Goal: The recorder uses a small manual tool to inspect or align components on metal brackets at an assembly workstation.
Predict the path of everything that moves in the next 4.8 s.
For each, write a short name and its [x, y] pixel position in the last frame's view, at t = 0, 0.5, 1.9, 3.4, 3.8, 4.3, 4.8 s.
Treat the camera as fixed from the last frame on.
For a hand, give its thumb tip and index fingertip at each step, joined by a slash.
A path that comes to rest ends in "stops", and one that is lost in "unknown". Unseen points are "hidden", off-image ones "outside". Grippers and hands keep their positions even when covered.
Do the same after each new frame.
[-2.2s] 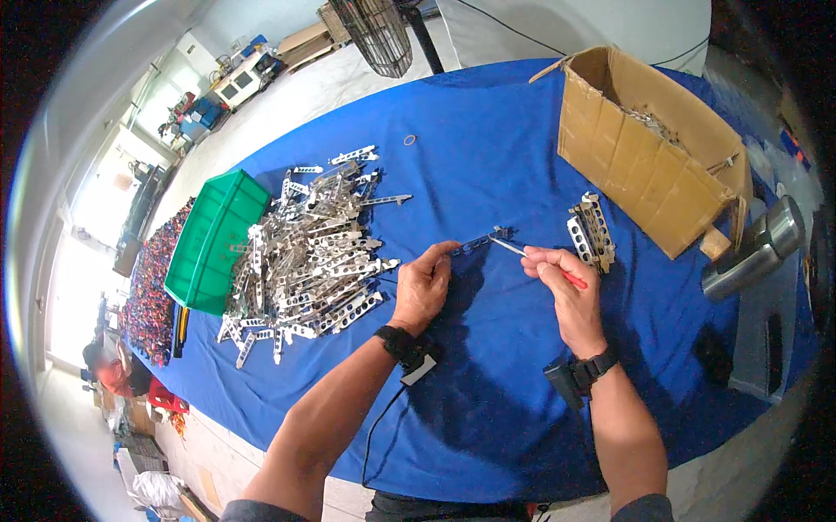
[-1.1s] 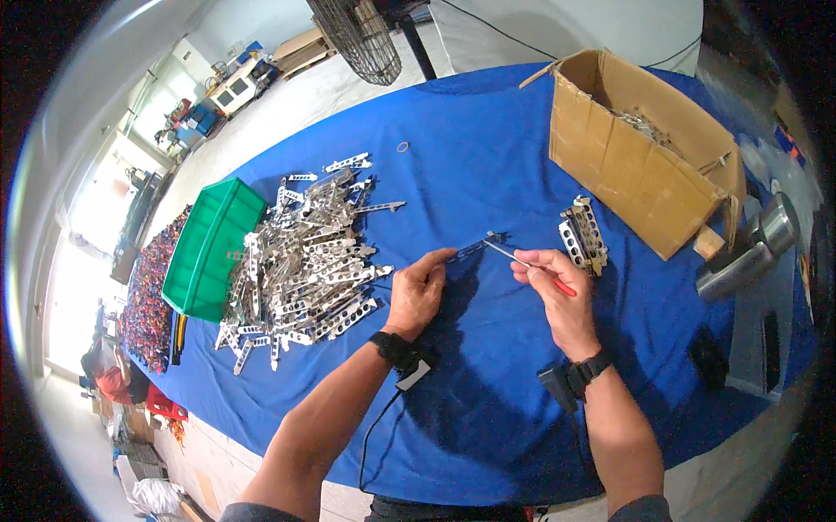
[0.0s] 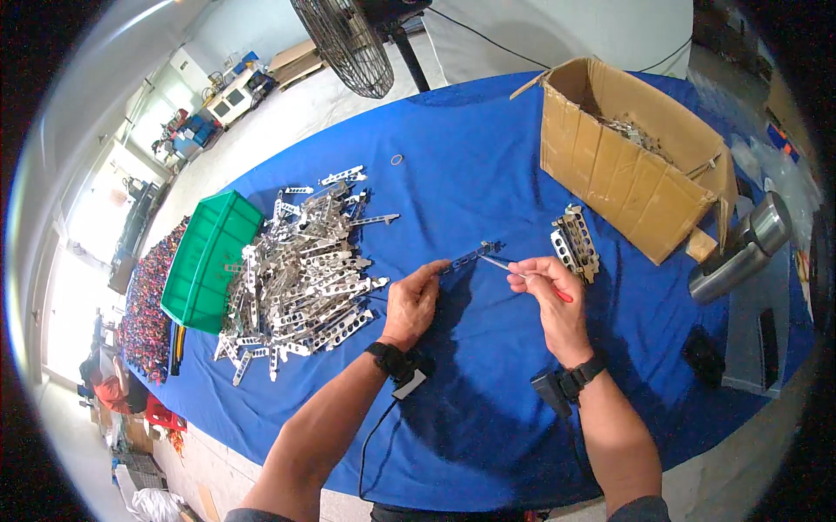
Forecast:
right hand: [530, 269]/[519, 266] [531, 269]/[519, 268] [535, 281]/[518, 280] [522, 279]/[509, 281] [519, 277]/[507, 274] stops

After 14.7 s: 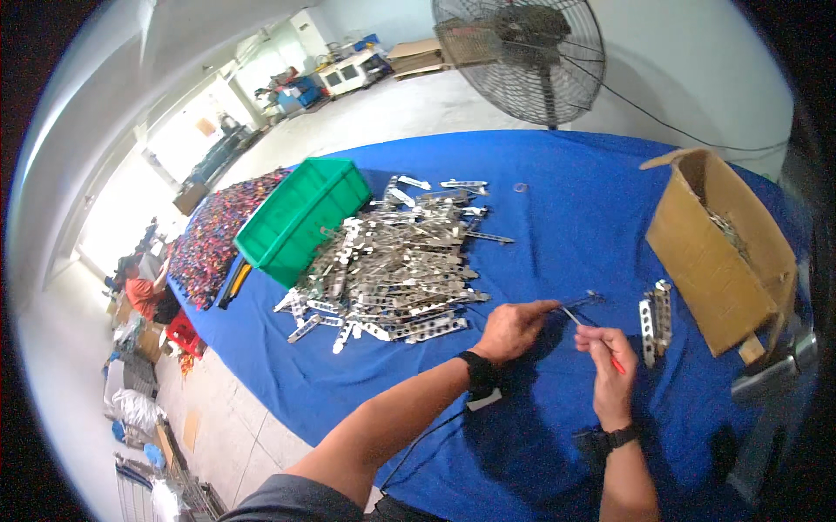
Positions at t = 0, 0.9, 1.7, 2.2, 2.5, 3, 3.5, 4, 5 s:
small metal file with red handle: [594, 338] [583, 344] [582, 342] [587, 345] [581, 345] [577, 342] [652, 339] [665, 333] [601, 336]
perforated metal bracket: [573, 303] [566, 303] [568, 302] [571, 302] [565, 302] [563, 302] [606, 328] [645, 325] [644, 319]
left hand: [541, 315]/[553, 303] [534, 316]/[545, 300] [535, 316]/[547, 302] [538, 315]/[550, 300] [530, 318]/[542, 303] [530, 315]/[541, 301] [545, 324]/[543, 317] [543, 325]/[541, 315] [418, 325]/[419, 316]
right hand: [596, 337]/[586, 334] [581, 341]/[571, 336] [583, 340]/[571, 336] [585, 341]/[574, 336] [580, 343]/[568, 339] [577, 339]/[565, 335] [668, 316]/[658, 309] [685, 313]/[678, 304] [612, 326]/[606, 326]

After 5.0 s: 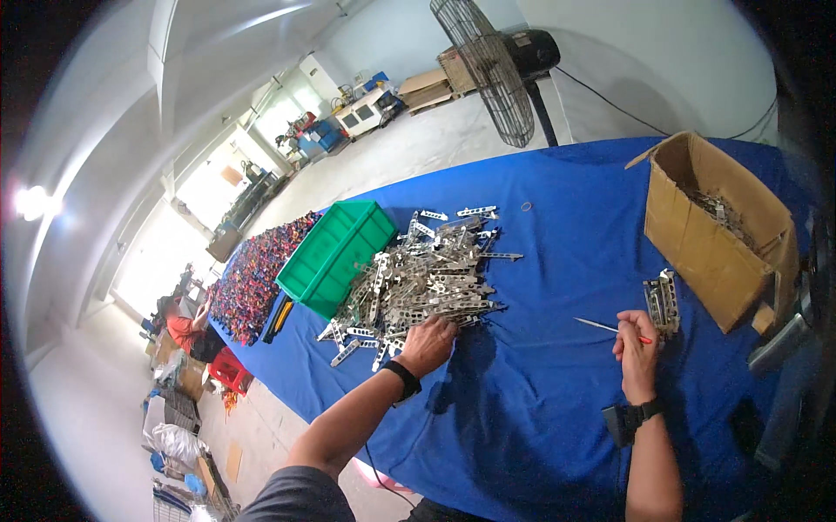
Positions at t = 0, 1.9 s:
perforated metal bracket: [444, 322] [550, 306]
left hand: [450, 338]/[450, 330] [537, 312]/[540, 306]

